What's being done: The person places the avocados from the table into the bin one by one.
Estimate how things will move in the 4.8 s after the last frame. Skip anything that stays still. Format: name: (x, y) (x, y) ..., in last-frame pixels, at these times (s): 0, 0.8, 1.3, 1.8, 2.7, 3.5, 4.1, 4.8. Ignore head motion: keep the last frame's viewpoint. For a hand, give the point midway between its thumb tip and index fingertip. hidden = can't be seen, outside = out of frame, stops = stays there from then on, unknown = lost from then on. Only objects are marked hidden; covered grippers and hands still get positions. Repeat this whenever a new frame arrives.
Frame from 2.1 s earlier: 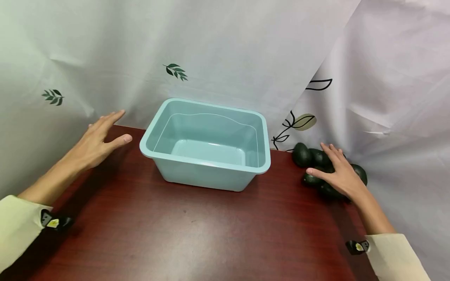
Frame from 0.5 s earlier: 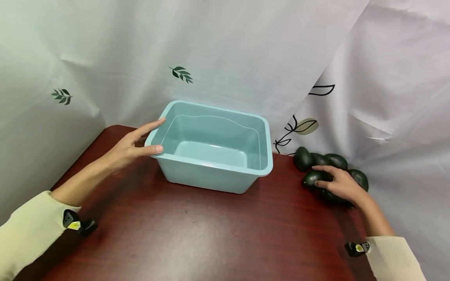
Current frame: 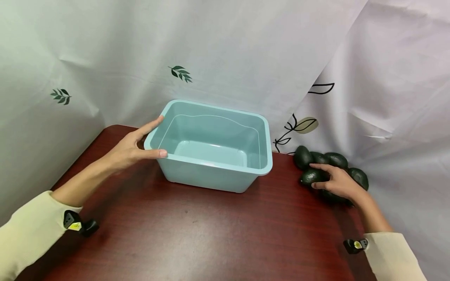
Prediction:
dark green avocado: (313, 177) (307, 177) (304, 175) (302, 175) (303, 171) (303, 166) (302, 162) (301, 155)
right hand: (310, 176) (306, 176) (304, 175) (303, 174) (303, 171) (304, 166) (303, 162) (302, 153)

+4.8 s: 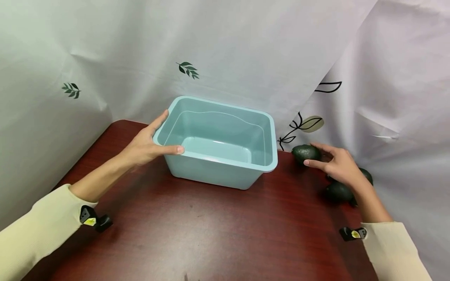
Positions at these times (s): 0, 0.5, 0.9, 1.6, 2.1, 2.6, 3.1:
dark green avocado: (307, 154) (308, 149) (304, 145) (301, 138) (295, 131) (291, 126) (287, 123)
right hand: (307, 152) (310, 148) (305, 145) (302, 137) (296, 131) (291, 127) (287, 123)

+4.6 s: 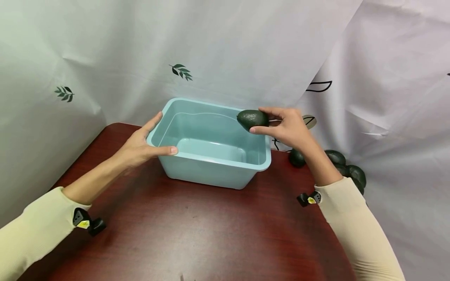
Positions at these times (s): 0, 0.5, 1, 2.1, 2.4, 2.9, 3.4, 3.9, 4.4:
dark green avocado: (252, 119) (208, 155) stops
right hand: (252, 119) (249, 121) (252, 124) (267, 126) (273, 129) (281, 134) (289, 138) (296, 140) (300, 144)

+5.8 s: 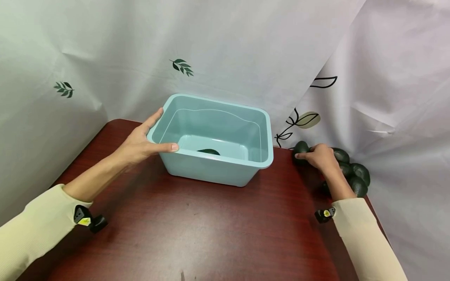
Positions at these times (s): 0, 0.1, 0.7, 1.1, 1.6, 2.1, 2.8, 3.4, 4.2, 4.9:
dark green avocado: (301, 152) (301, 152) (300, 152) (302, 152) (303, 151) (306, 148) (308, 142) (305, 138) (303, 126) (299, 121)
right hand: (303, 158) (303, 158) (302, 157) (301, 157) (305, 151) (305, 148) (308, 141) (304, 139) (303, 127) (297, 122)

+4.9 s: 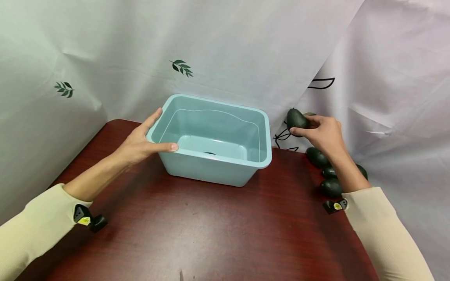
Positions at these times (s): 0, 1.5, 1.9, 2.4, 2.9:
dark green avocado: (297, 121) (290, 114) (289, 112) (286, 111) (279, 110)
right hand: (295, 123) (288, 117) (287, 115) (284, 114) (276, 113)

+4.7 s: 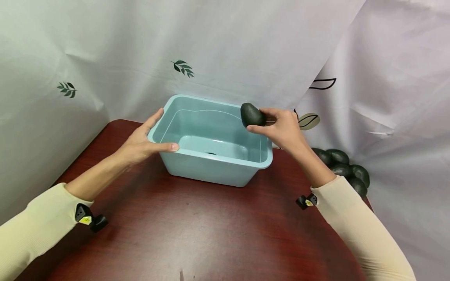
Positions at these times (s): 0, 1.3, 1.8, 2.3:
dark green avocado: (252, 116) (235, 156) hidden hidden
right hand: (250, 118) (253, 112) (257, 113) (264, 114)

